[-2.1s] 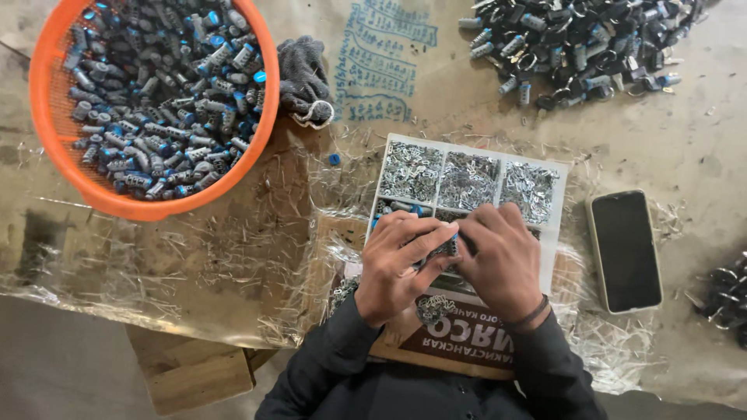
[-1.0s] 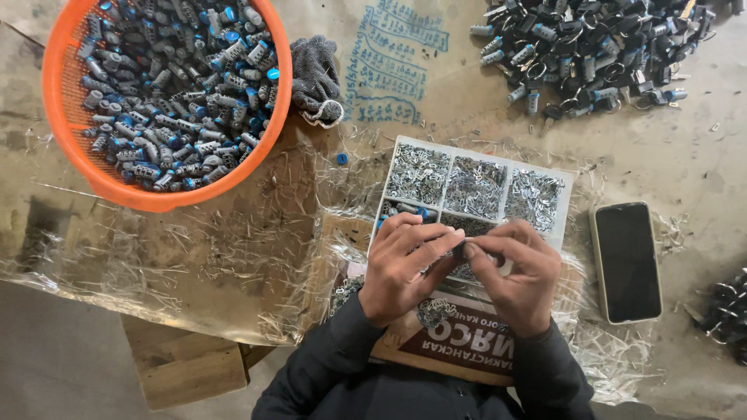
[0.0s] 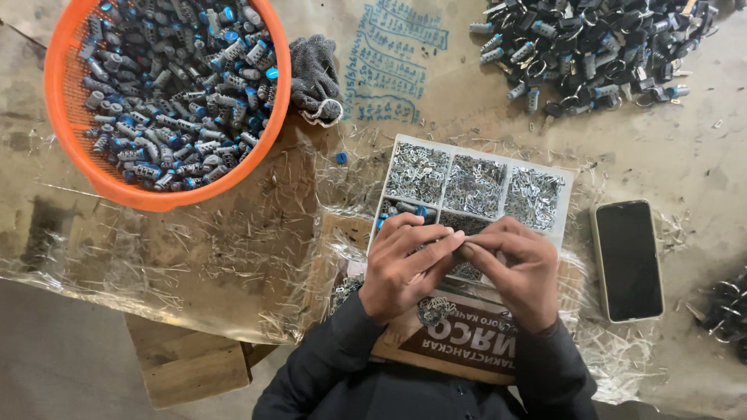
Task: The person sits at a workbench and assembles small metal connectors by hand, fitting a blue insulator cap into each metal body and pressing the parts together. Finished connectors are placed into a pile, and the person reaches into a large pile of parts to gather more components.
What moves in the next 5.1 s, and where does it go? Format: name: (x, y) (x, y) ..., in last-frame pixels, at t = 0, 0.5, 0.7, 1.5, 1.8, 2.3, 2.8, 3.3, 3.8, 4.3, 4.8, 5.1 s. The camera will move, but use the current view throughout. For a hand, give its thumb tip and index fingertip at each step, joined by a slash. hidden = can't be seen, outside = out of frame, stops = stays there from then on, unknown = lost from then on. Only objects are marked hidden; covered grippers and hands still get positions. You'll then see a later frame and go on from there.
right hand: (468, 251)/(468, 242) (480, 251)/(479, 243) (470, 252)/(470, 241) (463, 245)/(466, 230) (477, 240)/(480, 235) (473, 247)/(474, 238) (468, 249)/(474, 240) (474, 250)/(473, 242) (470, 249)/(471, 240) (475, 250)/(473, 245) (466, 259)/(470, 251) (470, 241)/(478, 229)

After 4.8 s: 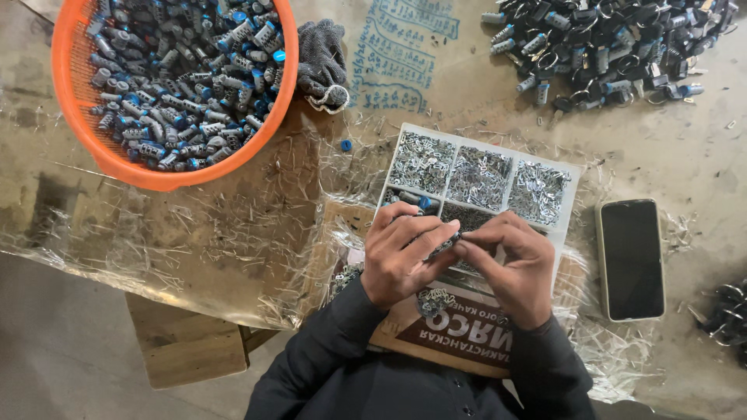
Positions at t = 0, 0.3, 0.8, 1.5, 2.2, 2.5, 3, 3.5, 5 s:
grey metal lock cylinder with blue cap: (448, 243) (458, 236) (461, 243) (459, 244) (451, 240) (450, 238) (448, 239) (449, 246) (441, 281)
left hand: (457, 247)/(454, 224) (459, 246)/(456, 218) (460, 253)/(459, 226) (460, 254)/(458, 228) (455, 254)/(447, 224) (455, 252)/(445, 224) (454, 252)/(444, 224) (449, 257)/(443, 229) (448, 291)/(440, 260)
right hand: (464, 248)/(468, 240) (469, 230)/(477, 218) (477, 236)/(486, 235) (468, 237)/(472, 236) (459, 229)/(463, 217) (461, 224)/(464, 214) (466, 222)/(469, 217) (469, 251)/(463, 243) (501, 297)/(503, 277)

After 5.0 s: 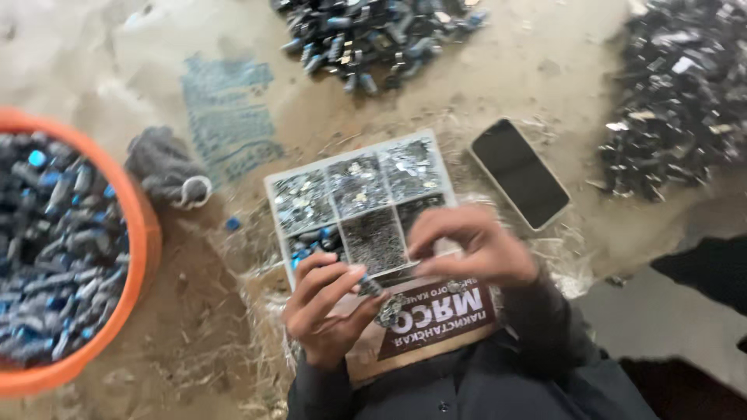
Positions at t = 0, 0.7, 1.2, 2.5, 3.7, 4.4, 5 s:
grey metal lock cylinder with blue cap: (370, 286) (362, 271) (368, 282) (444, 368) (438, 357) (391, 361) (394, 360)
pair of black-headed keys: hidden hidden (608, 236) (518, 255) stops
left hand: (383, 289)/(357, 270) (376, 275)/(353, 255) (382, 286)/(356, 267) (455, 377)/(437, 353) (441, 368)/(432, 347) (406, 376)/(382, 354) (404, 374)/(381, 353)
right hand: (426, 267)/(418, 250) (637, 11)/(633, 6) (624, 228)/(610, 223) (466, 359)/(471, 320) (451, 350)/(450, 338) (431, 353)/(433, 326) (443, 369)/(440, 330)

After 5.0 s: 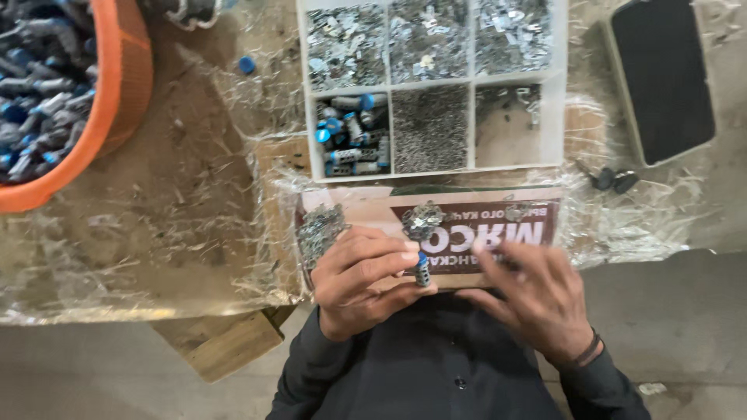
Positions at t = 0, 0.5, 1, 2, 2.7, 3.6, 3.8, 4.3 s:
grey metal lock cylinder with blue cap: (423, 268) (476, 282) (472, 281) (486, 297) (483, 294) (493, 286) (495, 273) (489, 274)
left hand: (431, 288)/(410, 256) (475, 301)/(469, 267) (468, 300)/(467, 262) (478, 311)/(480, 284) (482, 311)/(477, 281) (500, 301)/(501, 283) (493, 287)/(492, 270) (485, 286)/(495, 275)
right hand: (469, 294)/(480, 250) (507, 277)/(510, 265) (482, 273)/(521, 275) (507, 301)/(495, 276) (494, 298)/(489, 274) (497, 293)/(496, 271) (502, 287)/(511, 259) (497, 284)/(498, 273)

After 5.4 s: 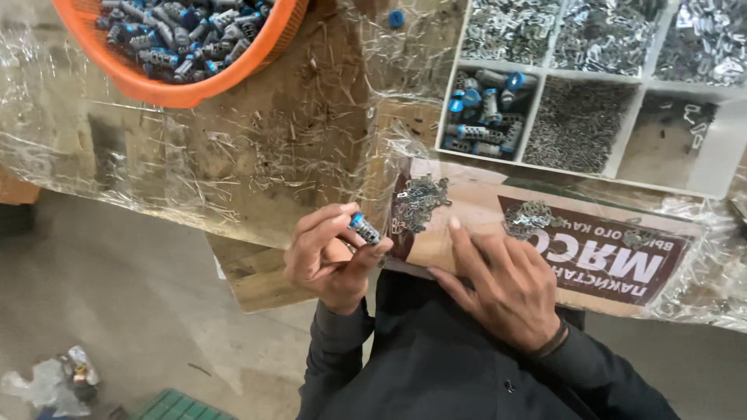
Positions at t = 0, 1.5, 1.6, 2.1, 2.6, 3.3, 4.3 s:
grey metal lock cylinder with blue cap: (365, 229) (552, 291) (553, 291) (561, 285) (564, 316) (591, 297) (591, 311)
left hand: (387, 241)/(345, 219) (550, 308)/(549, 278) (552, 308)/(551, 278) (546, 299)/(561, 278) (566, 326)/(579, 305) (591, 319)/(593, 285) (579, 327)/(592, 294)
right hand: (439, 269)/(455, 223) (573, 311)/(571, 298) (572, 308)/(575, 294) (567, 290)/(582, 288) (562, 329)/(567, 293) (563, 303)/(639, 262) (589, 316)/(604, 313)

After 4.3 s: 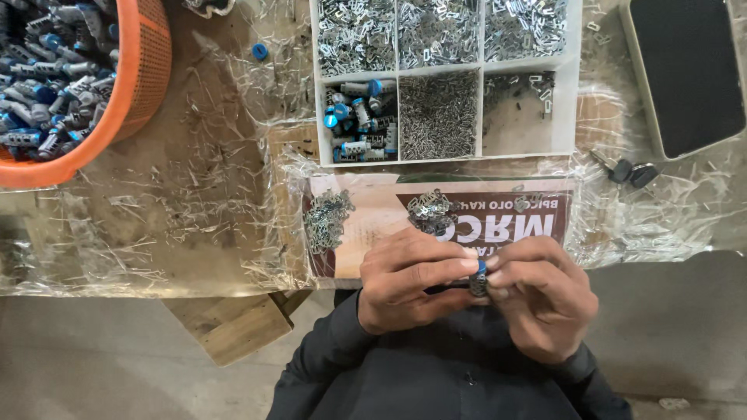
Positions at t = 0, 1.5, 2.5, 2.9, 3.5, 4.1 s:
grey metal lock cylinder with blue cap: (479, 278) (359, 255) (464, 264) (444, 255) (458, 265) (474, 275)
left hand: (477, 295)/(471, 262) (370, 270)/(342, 246) (464, 288)/(460, 257) (452, 277)/(437, 241) (463, 287)/(450, 248) (479, 297)/(469, 260)
right hand: (491, 281)/(499, 276) (422, 302)/(409, 289) (473, 278)/(479, 252) (490, 252)/(519, 226) (471, 286)/(508, 229) (482, 283)/(504, 230)

